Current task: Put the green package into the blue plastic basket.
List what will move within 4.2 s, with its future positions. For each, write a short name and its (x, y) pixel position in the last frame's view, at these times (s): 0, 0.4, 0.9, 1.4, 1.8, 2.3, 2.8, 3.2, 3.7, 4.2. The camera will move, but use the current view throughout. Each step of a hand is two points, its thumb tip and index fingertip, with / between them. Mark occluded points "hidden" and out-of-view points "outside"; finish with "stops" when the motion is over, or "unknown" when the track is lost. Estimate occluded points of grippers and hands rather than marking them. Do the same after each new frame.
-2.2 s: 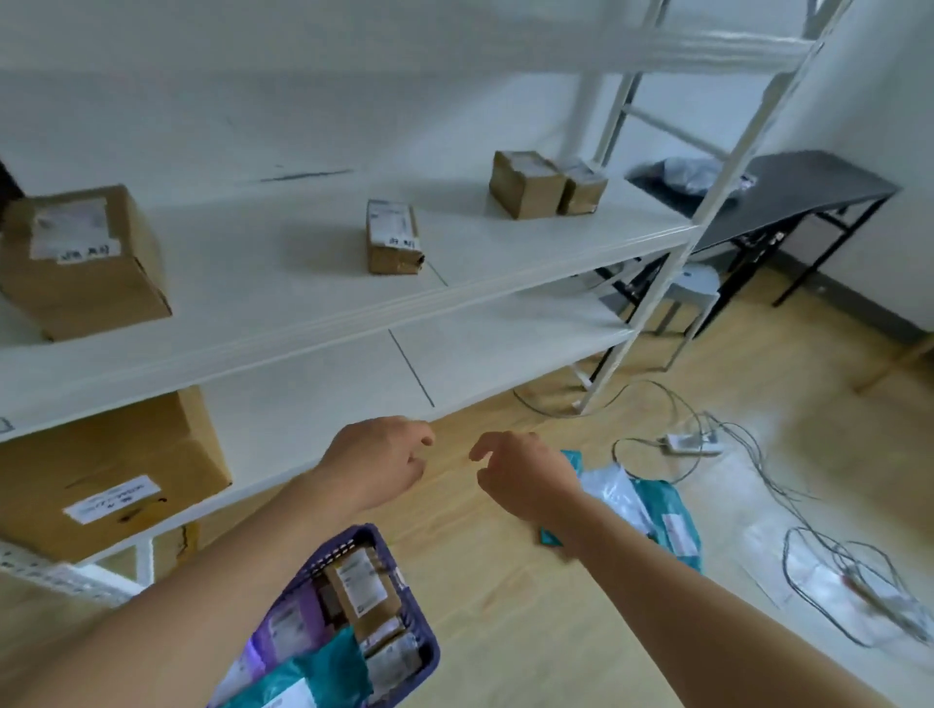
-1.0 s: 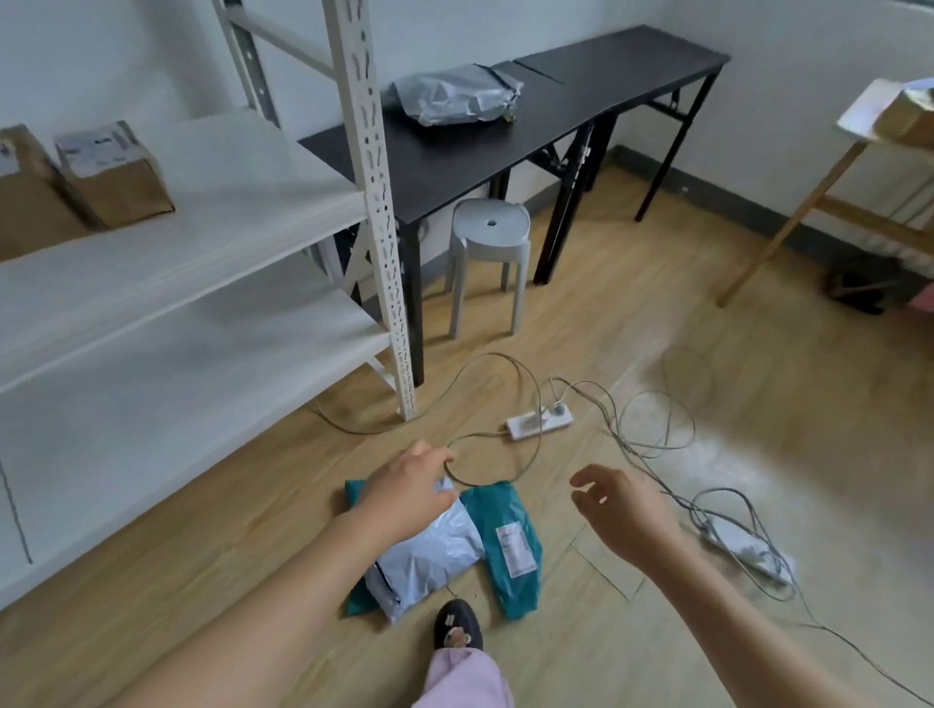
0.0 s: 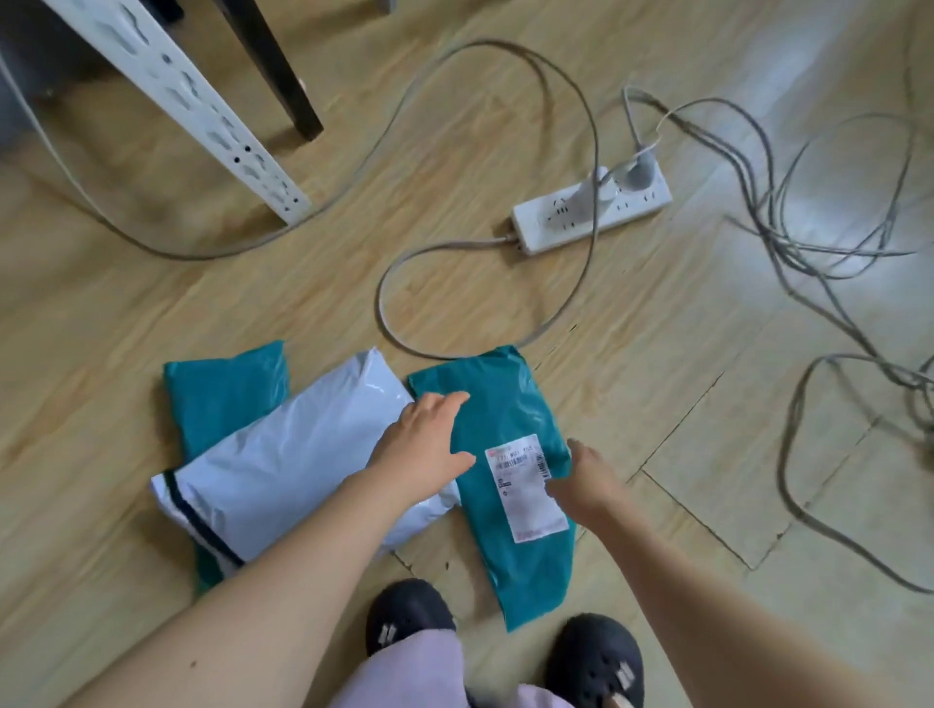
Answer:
green plastic mailer package: (504, 474) (501, 459) (443, 486) hidden hidden hidden hidden hidden hidden outside
left hand: (474, 447)/(467, 384) (451, 426)/(440, 363) (92, 272)/outside unknown
right hand: (556, 485)/(564, 449) (550, 473)/(541, 470) (612, 467)/(568, 483) unknown

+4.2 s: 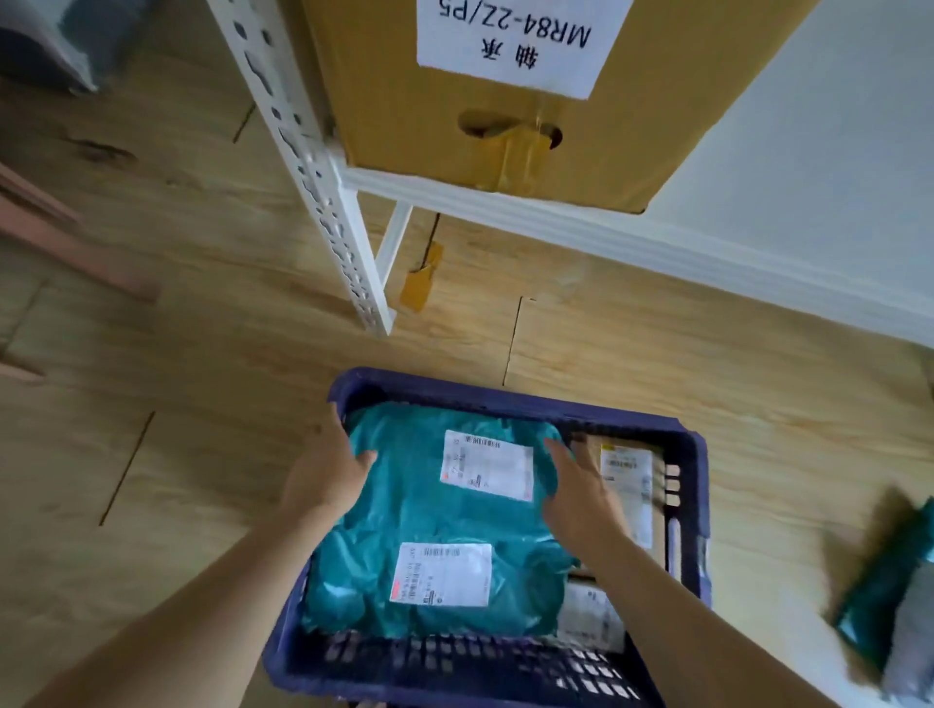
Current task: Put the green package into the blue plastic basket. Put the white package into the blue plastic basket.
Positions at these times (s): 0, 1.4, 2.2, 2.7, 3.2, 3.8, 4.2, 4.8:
green plastic mailer package: (452, 466) (504, 474) stops
left hand: (372, 447)/(332, 403) (629, 432)/(624, 343) unknown
right hand: (559, 497)/(545, 432) (793, 508)/(727, 408) unknown

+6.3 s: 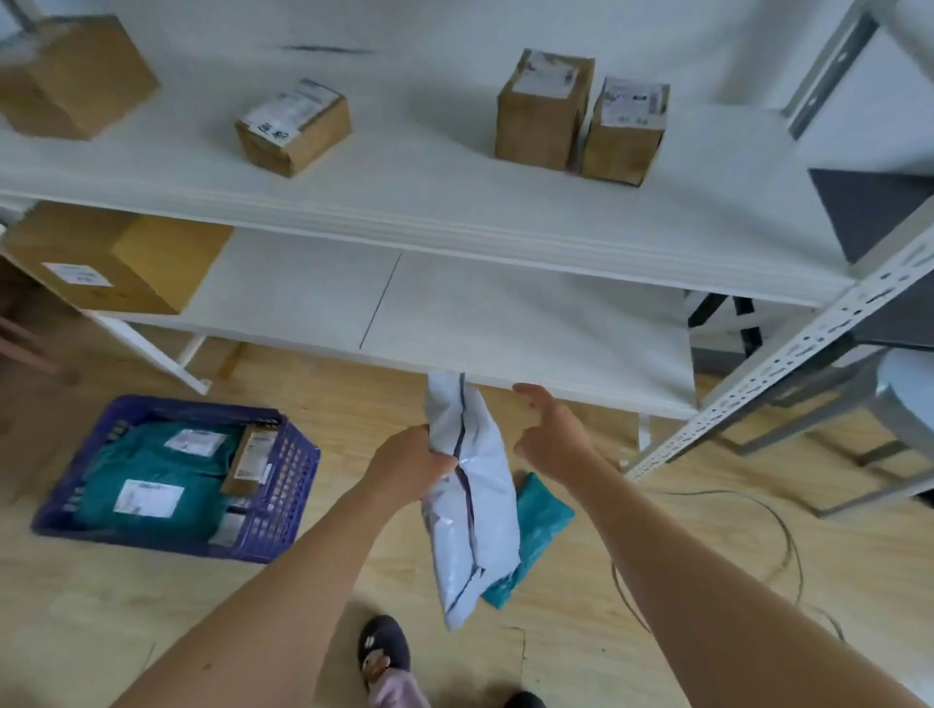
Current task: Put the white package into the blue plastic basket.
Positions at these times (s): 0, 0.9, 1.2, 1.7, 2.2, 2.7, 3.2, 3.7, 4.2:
white plastic mailer package: (470, 496) (75, 504) outside outside (26, 379) (130, 450) (160, 477) stops
left hand: (449, 460)/(441, 465) outside outside outside outside (44, 416)/(47, 428) (97, 477)/(113, 429) (121, 490)/(143, 430) (123, 488)/(147, 432)
right hand: (526, 444)/(511, 390) (58, 462)/(43, 493) outside outside (22, 327)/(21, 317) (128, 413)/(126, 413) (133, 481)/(163, 433) (135, 495)/(153, 438) (135, 490)/(155, 439)

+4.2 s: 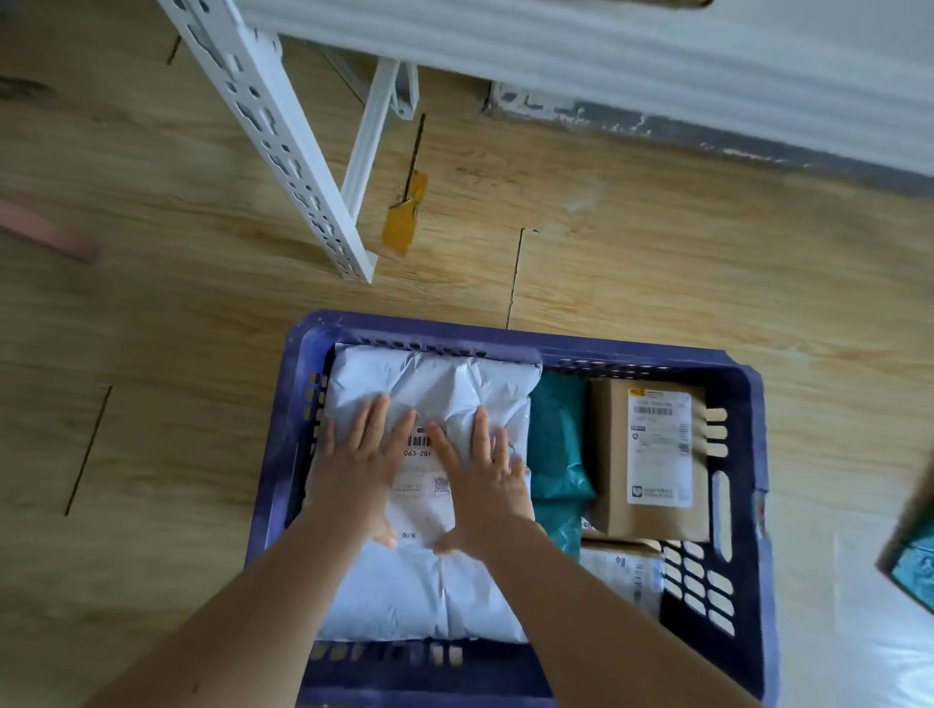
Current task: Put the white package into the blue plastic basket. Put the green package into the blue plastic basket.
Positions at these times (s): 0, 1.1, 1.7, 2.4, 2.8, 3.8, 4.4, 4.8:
white plastic mailer package: (423, 491) (383, 480) stops
narrow green plastic mailer package: (916, 563) (916, 563) (916, 563) (916, 563) (916, 563) outside outside outside

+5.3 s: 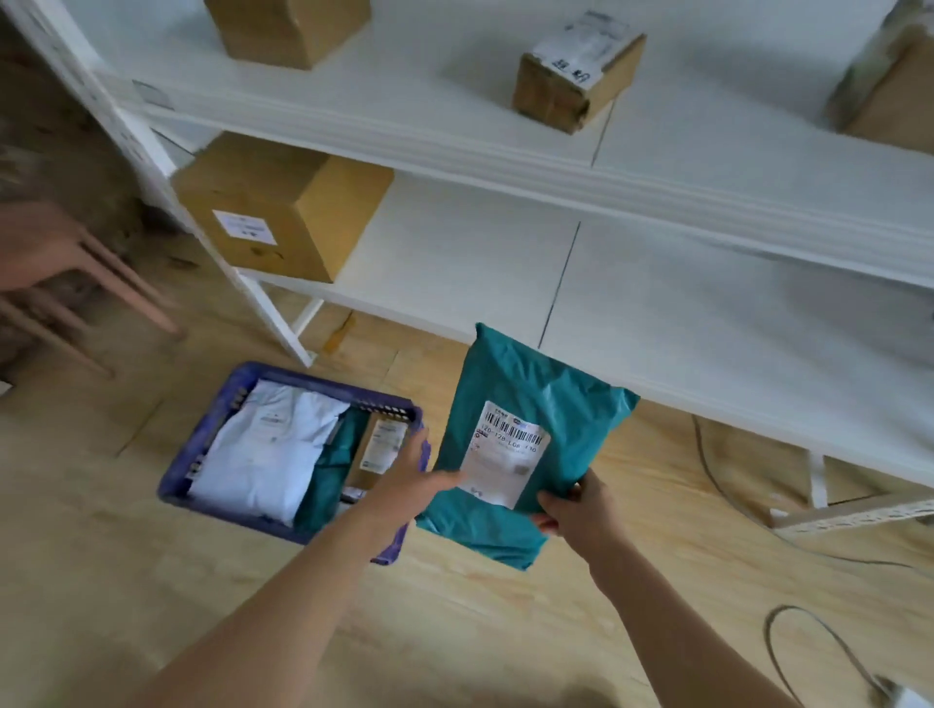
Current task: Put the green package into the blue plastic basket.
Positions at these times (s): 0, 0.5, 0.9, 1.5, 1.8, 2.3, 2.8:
narrow green plastic mailer package: (518, 445) (311, 415) (305, 385) (309, 452) (310, 452) (314, 459) (308, 451)
left hand: (469, 467)/(435, 422) (234, 444)/(228, 409) (258, 400)/(265, 377) (276, 453)/(289, 433) (289, 455)/(297, 421) (303, 456)/(315, 416) (297, 450)/(308, 410)
right hand: (549, 502)/(552, 485) (329, 459)/(329, 434) (320, 407)/(322, 390) (331, 462)/(340, 452) (320, 470)/(340, 430) (309, 476)/(320, 432) (316, 468)/(327, 433)

